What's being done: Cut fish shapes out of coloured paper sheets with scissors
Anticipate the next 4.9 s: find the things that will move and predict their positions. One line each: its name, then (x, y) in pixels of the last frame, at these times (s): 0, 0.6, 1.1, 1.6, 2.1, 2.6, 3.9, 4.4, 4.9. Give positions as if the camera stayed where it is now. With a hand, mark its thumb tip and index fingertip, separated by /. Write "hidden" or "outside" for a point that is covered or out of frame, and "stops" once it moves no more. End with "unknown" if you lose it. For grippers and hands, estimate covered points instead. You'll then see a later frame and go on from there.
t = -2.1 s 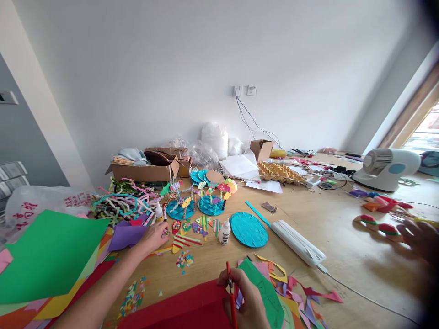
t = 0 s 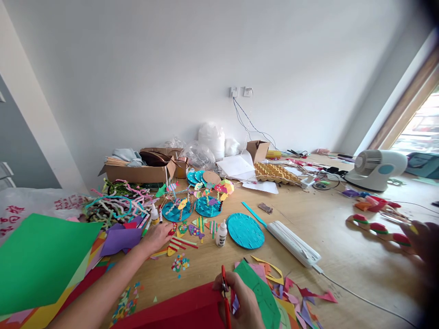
red-handled scissors: (225, 291) (224, 291) (223, 292) (222, 292) (257, 265) (256, 260) (229, 224) (227, 215) (214, 194)
large red paper sheet: (180, 311) (178, 312) (175, 316) (175, 315) (196, 317) (178, 292) (146, 267) (130, 252) (149, 289)
left hand: (173, 237)/(173, 232) (170, 232)/(169, 228) (164, 250)/(164, 246) (163, 243)/(159, 245) (125, 281)/(167, 260) (145, 282)/(154, 284) (138, 283)/(164, 255) (36, 247)/(97, 228) (98, 290)/(125, 289)
right hand: (222, 297)/(218, 292) (221, 296)/(217, 292) (219, 296)/(216, 293) (217, 296)/(215, 294) (241, 265)/(244, 264) (238, 261)/(242, 259) (210, 221)/(217, 223) (206, 220)/(212, 217) (200, 213)/(205, 204)

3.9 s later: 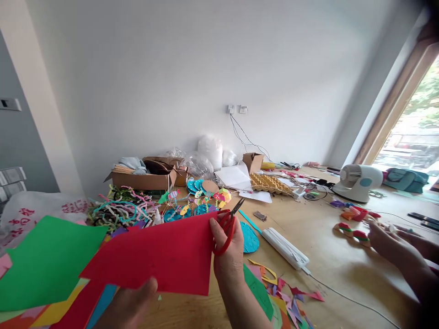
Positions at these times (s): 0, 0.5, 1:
red-handled scissors: (228, 222) (226, 214) (217, 196)
large red paper sheet: (161, 256) (150, 242) (166, 270)
left hand: (156, 267)/(173, 251) (79, 234)/(120, 224) (124, 272)/(142, 276)
right hand: (214, 219)/(218, 222) (210, 217)/(214, 216) (207, 211)/(210, 204)

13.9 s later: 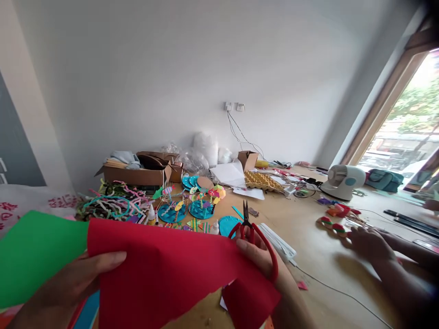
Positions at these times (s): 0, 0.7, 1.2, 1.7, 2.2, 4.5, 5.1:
red-handled scissors: (249, 231) (237, 244) (241, 244) (231, 293) (226, 282) (250, 308) (245, 305)
large red paper sheet: (171, 270) (176, 282) (179, 262) (177, 258) (180, 260) hidden (199, 269)
right hand: (236, 237)/(236, 241) (220, 248)/(226, 249) (228, 242)/(234, 256) (226, 310)/(235, 308) (227, 289)/(229, 284) (241, 310)/(258, 325) (236, 313)/(254, 324)

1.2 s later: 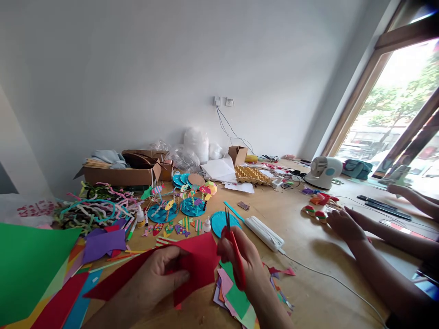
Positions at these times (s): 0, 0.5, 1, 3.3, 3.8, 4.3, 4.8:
red-handled scissors: (231, 241) (224, 291) (218, 281) (242, 304) (238, 301) (234, 299) (232, 299)
large red paper sheet: (168, 267) (166, 263) (170, 263) hidden (191, 270) (187, 275) (188, 274)
left hand: (201, 272)/(196, 264) (197, 255)/(193, 251) (198, 249)/(198, 245) unknown
right hand: (219, 241)/(225, 254) (219, 310)/(228, 306) (219, 288)/(221, 283) (233, 307)/(251, 320) (229, 311)/(247, 320) (229, 311)/(242, 317) (227, 311)/(243, 318)

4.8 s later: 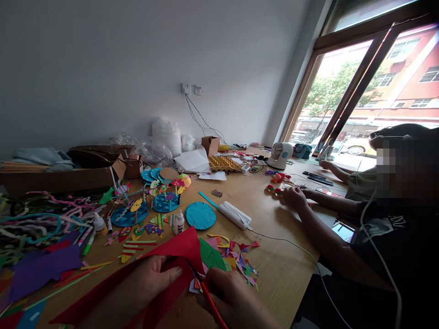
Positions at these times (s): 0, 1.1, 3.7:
large red paper sheet: (151, 279) (144, 286) outside
left hand: (191, 265)/(195, 256) (179, 283)/(189, 257) unknown

